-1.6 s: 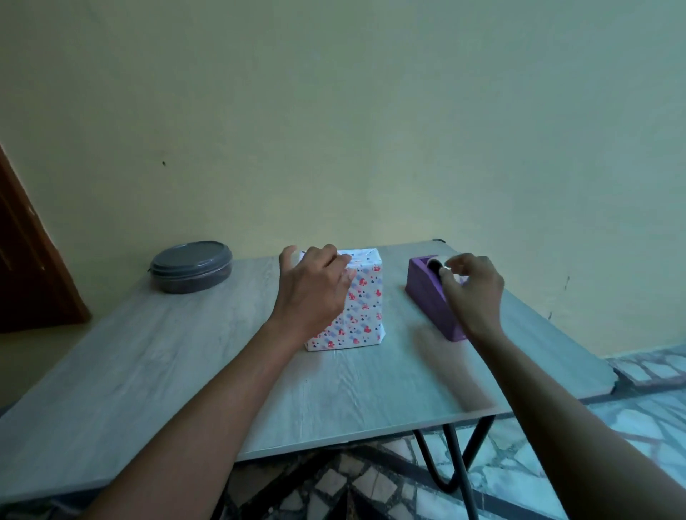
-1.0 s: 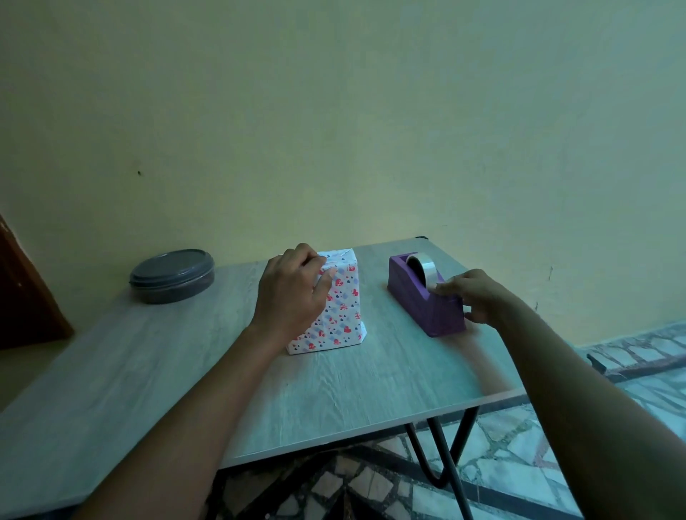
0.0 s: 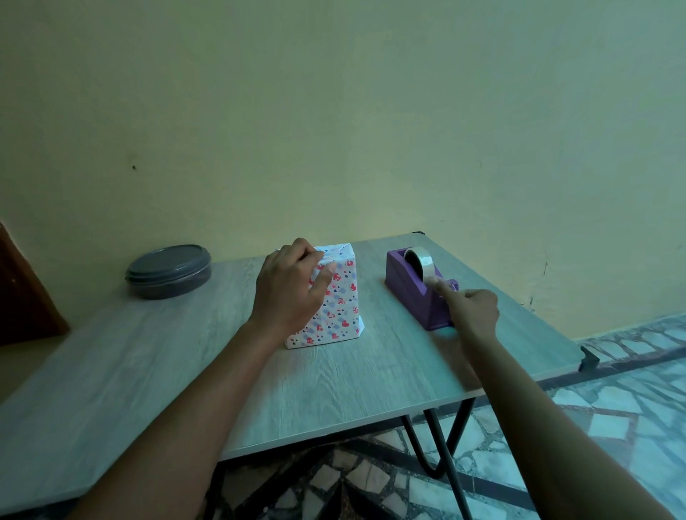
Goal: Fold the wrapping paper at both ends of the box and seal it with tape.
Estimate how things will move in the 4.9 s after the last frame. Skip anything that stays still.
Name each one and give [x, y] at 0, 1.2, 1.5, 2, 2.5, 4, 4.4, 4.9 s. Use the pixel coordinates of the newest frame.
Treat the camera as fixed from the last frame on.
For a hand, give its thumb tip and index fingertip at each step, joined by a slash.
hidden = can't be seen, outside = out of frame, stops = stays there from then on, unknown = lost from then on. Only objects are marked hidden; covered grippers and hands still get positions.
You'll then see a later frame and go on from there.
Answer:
left hand: [326, 263]/[318, 261] [325, 266]/[319, 263] [324, 268]/[318, 262] [325, 268]/[318, 259] [327, 271]/[317, 250] [328, 281]/[323, 253] [330, 282]/[324, 252] [324, 283]/[319, 254]
right hand: [431, 279]/[455, 312] [351, 235]/[348, 211] [336, 242]/[340, 219] [326, 256]/[350, 226] [366, 255]/[377, 249] [423, 279]/[458, 295] [447, 292]/[449, 295] [453, 304]/[444, 311]

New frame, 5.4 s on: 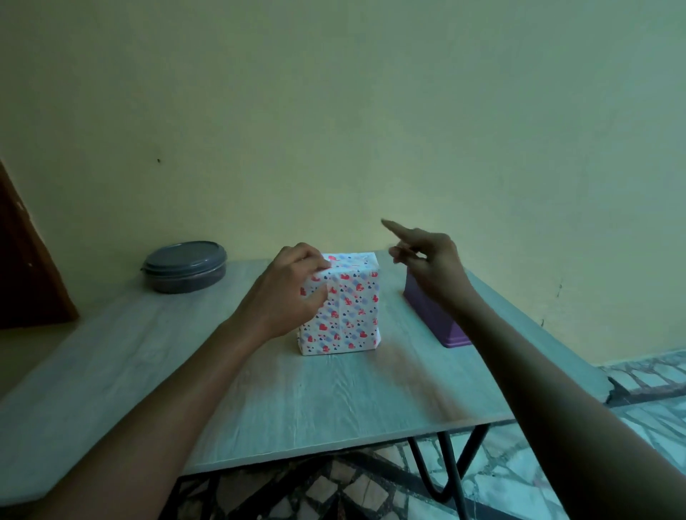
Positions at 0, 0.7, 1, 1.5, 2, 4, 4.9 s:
left hand: [324, 285]/[327, 266] [321, 285]/[319, 260] [320, 283]/[320, 260] [338, 283]/[332, 246] [337, 282]/[330, 258] [337, 294]/[317, 263] [337, 298]/[317, 265]
right hand: [394, 251]/[384, 222] [344, 249]/[331, 226] [328, 261]/[335, 218] [361, 238]/[379, 236] [448, 297]/[465, 294] [468, 321]/[468, 310] [444, 323]/[489, 297]

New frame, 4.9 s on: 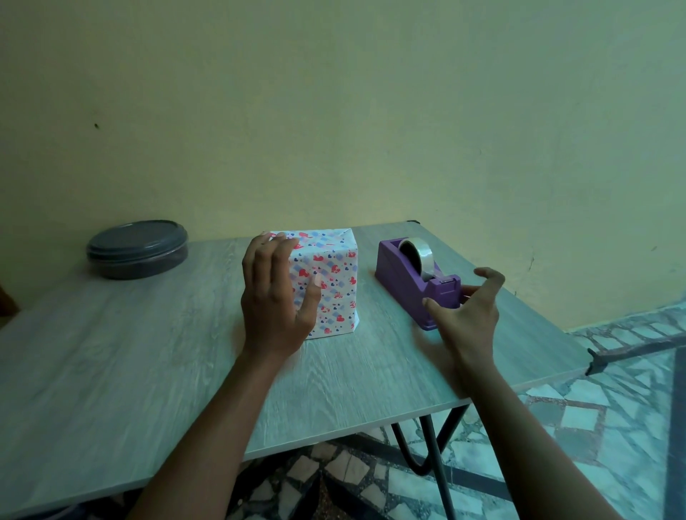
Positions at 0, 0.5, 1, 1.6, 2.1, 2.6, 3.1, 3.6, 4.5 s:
box wrapped in floral paper: [314, 285] [313, 284] [309, 284] [307, 283] [309, 283] [306, 283] [309, 282] [307, 283] [299, 244]
left hand: [310, 278]/[286, 242] [298, 274]/[278, 242] [292, 280]/[277, 248] [288, 277]/[275, 250] [287, 278]/[274, 250] [283, 276]/[268, 244] [290, 274]/[280, 245] [299, 275]/[278, 244] [282, 266]/[235, 260]
right hand: [426, 301]/[472, 272] [445, 266]/[441, 262] [338, 207]/[294, 174] [292, 216]/[255, 182] [280, 235]/[251, 194] [278, 235]/[282, 215] [292, 225]/[293, 224] [316, 201]/[314, 217] [318, 237]/[310, 197]

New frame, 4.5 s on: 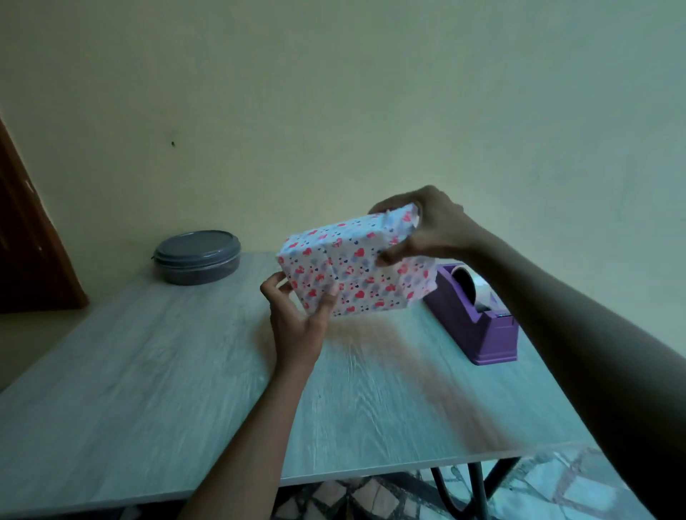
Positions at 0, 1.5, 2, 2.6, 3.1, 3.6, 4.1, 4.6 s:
box wrapped in floral paper: [357, 266] [368, 296] [371, 295] [369, 296] [368, 296] [368, 296] [369, 300] [368, 292]
left hand: [338, 286]/[291, 277] [349, 297]/[317, 255] [359, 210]/[373, 206] [385, 235]/[406, 228] [391, 227]/[397, 232] [403, 226]/[405, 224] [416, 257]/[407, 256] [290, 219]/[302, 221]
right hand: [378, 261]/[371, 219] [384, 303]/[412, 260] stops

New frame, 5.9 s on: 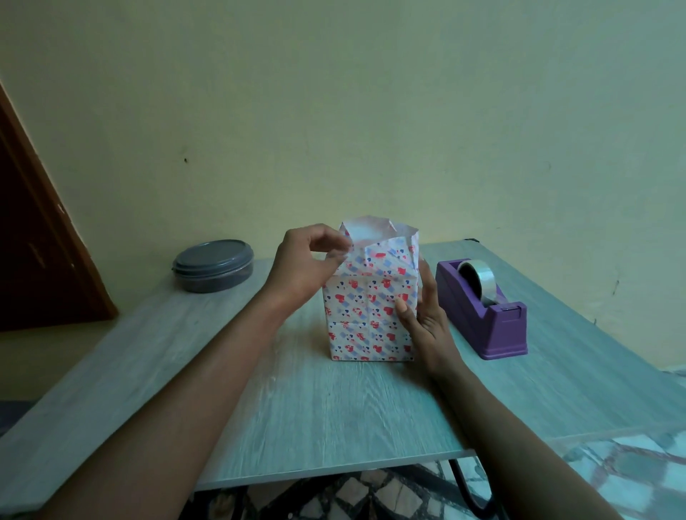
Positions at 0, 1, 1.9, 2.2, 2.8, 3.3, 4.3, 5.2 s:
left hand: [345, 256]/[346, 249] [338, 234]/[349, 216] [339, 256]/[346, 249] [343, 260]/[347, 251] [339, 268]/[348, 252] [348, 269]/[349, 254] [338, 270]/[344, 257] [335, 271]/[343, 254]
right hand: [396, 301]/[415, 258] [393, 302]/[417, 257] [396, 306]/[420, 257] [398, 305]/[420, 260] [404, 287]/[429, 252] [507, 309]/[516, 300] [478, 299]/[506, 302] [515, 326]/[502, 338]

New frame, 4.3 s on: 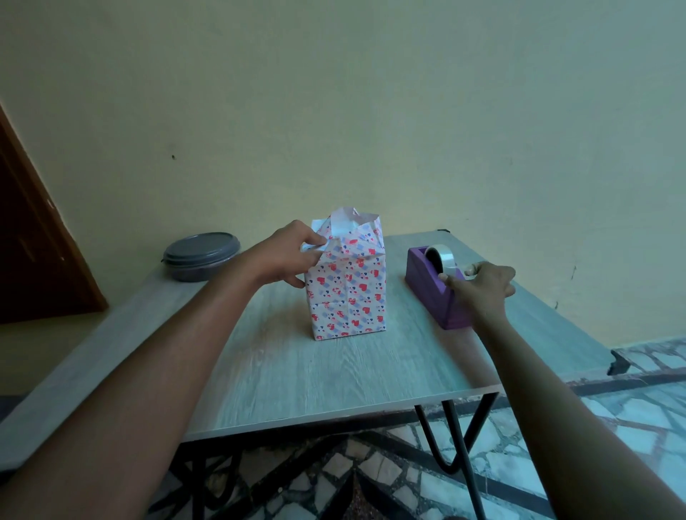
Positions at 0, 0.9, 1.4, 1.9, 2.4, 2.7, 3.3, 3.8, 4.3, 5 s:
left hand: [317, 253]/[323, 242] [314, 254]/[321, 240] [319, 255]/[324, 239] [327, 259]/[325, 236] [326, 261]/[322, 236] [328, 259]/[322, 235] [322, 253]/[333, 251] [349, 210]/[351, 233] [367, 222]/[359, 221] [363, 241]/[378, 237]
right hand: [439, 278]/[462, 280] [470, 300]/[459, 310] [436, 256]/[425, 251] [343, 214]/[332, 163] [334, 241]/[344, 208] [332, 245]/[353, 195] [335, 216]/[372, 200] [378, 244]/[388, 229] [366, 274]/[381, 246] [367, 273]/[375, 245]

